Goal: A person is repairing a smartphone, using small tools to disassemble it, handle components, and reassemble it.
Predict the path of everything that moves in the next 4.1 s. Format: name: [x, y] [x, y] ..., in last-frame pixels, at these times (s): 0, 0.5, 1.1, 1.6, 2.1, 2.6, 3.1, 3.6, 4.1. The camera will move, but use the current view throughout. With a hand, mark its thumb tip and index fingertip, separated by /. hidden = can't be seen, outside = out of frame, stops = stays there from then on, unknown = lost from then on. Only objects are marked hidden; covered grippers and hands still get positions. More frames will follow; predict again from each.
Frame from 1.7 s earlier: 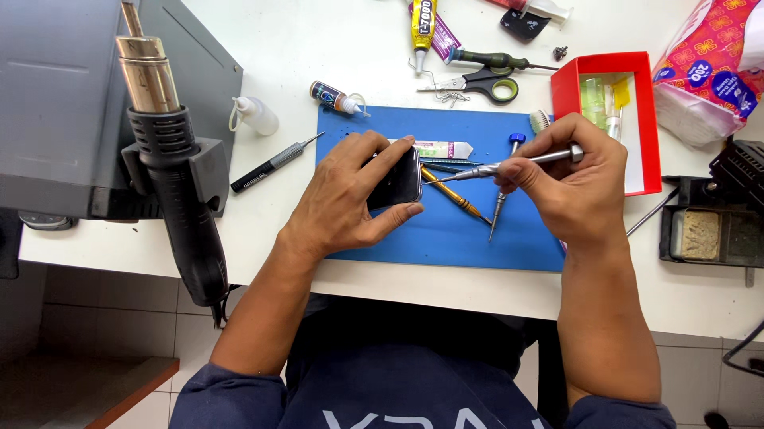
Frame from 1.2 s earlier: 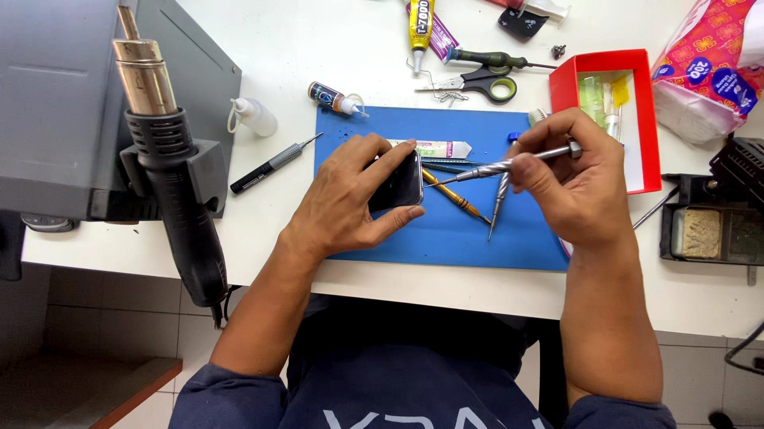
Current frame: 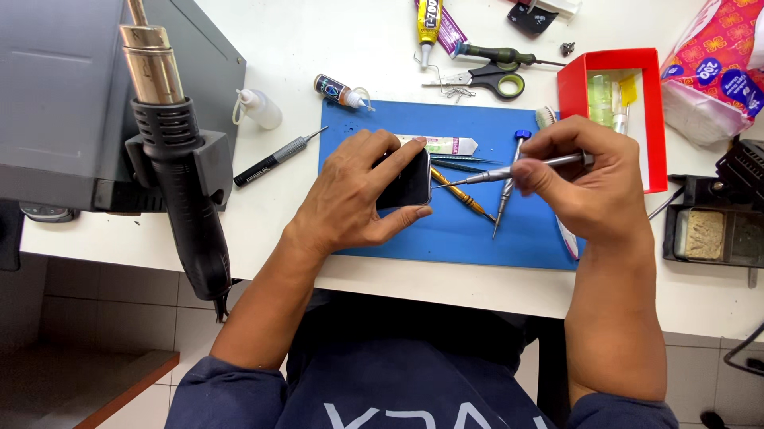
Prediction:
right hand: [511, 165]/[526, 155] [517, 168]/[517, 133] [517, 176]/[534, 103] [525, 186]/[546, 82] [524, 184]/[542, 89] [538, 180]/[549, 84] [512, 174]/[529, 105] [506, 175]/[529, 98] [508, 174]/[545, 85]

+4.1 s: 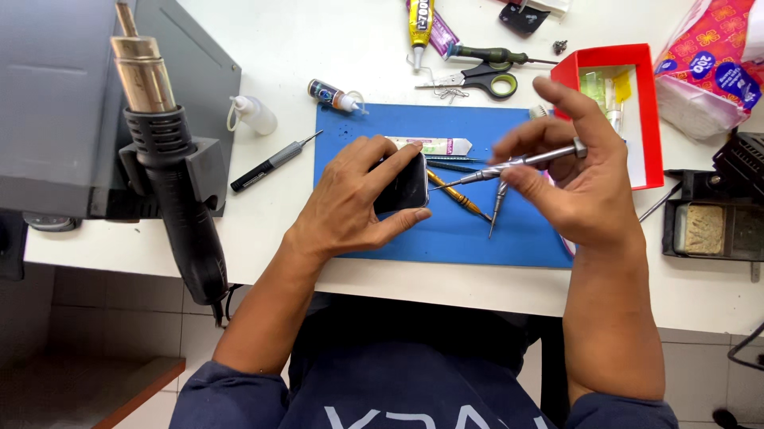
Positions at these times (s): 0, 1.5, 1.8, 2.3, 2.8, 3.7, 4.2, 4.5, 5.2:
black smartphone: [402, 185] [340, 156] [379, 179] [408, 217] stops
silver precision screwdriver: [510, 167] hidden hidden [461, 153] [461, 153] [461, 153] [461, 153] [461, 153] hidden
small silver SIM tray: hidden [370, 162] [370, 162] [370, 162] [373, 160] [373, 161] [386, 153] [394, 148] [419, 133]
left hand: [429, 211]/[419, 145] [368, 176]/[345, 92] [411, 208]/[398, 127] [438, 256]/[442, 199] [372, 156]/[378, 140] [375, 161]/[376, 153] [375, 161]/[372, 156] [390, 151]/[385, 152] [416, 119]/[416, 117]
right hand: [502, 174]/[535, 84] [441, 189]/[445, 142] [444, 174]/[442, 141] [449, 173]/[453, 132] [445, 158]/[448, 132] [445, 163]/[446, 138] [448, 159]/[447, 132] [446, 157]/[446, 133] [427, 130]/[421, 132]

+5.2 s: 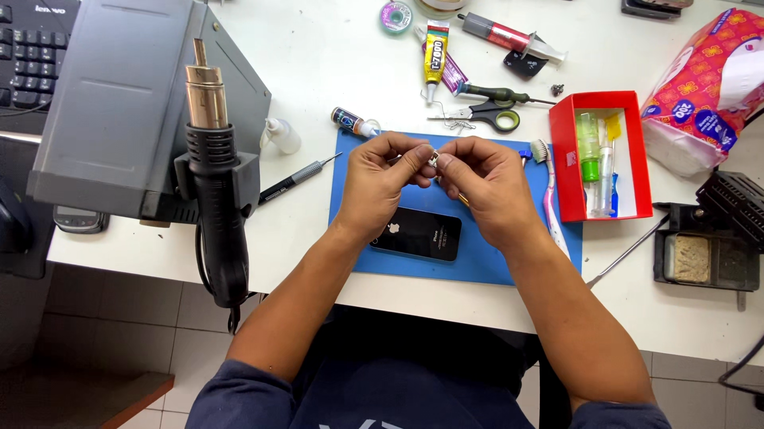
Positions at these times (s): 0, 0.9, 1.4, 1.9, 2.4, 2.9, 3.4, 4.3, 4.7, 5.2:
black smartphone: [415, 234] [415, 234] [415, 234] [415, 234] [415, 234] [415, 234] [415, 234] [455, 180] [449, 189] [443, 173]
small silver SIM tray: [433, 158] [440, 157] [438, 158] [432, 155] [432, 165] [442, 166] [431, 165] [379, 137] [391, 151] [403, 149]
left hand: [429, 146]/[429, 145] [432, 155]/[435, 149] [434, 155]/[438, 150] [428, 157]/[433, 139] [427, 158]/[431, 161] [438, 161]/[440, 164] [426, 154]/[430, 156] [375, 136]/[384, 134] [392, 149]/[394, 147] [402, 149]/[406, 147]
right hand: [439, 156]/[434, 157] [439, 161]/[437, 162] [445, 159]/[439, 167] [439, 158]/[437, 168] [438, 163]/[436, 170] [446, 168]/[445, 174] [440, 176]/[443, 164] [469, 207]/[446, 152] [468, 213]/[440, 162] [486, 162]/[455, 157]

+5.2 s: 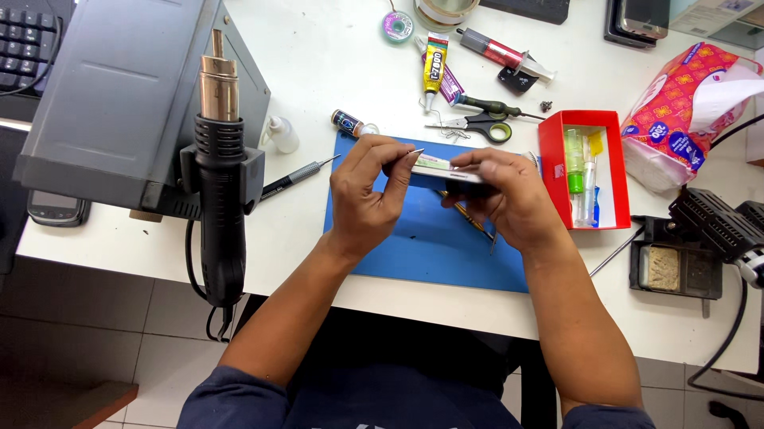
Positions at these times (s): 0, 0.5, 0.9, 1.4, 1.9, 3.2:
black smartphone: [444, 179] [465, 163] [464, 164] [468, 164] [472, 169] [478, 164]
small silver SIM tray: [418, 151] [429, 156] [437, 166] [434, 167] [439, 171] hidden
left hand: [410, 152]/[414, 150] [419, 154]/[424, 156] [431, 158]/[434, 157] [431, 157]/[434, 156] [438, 162]/[441, 164] [443, 182]/[453, 160]
right hand: [486, 170]/[454, 164] [487, 150]/[479, 137] [479, 143]/[470, 135] [488, 149]/[484, 140] [491, 151]/[486, 143] [496, 151]/[492, 138]

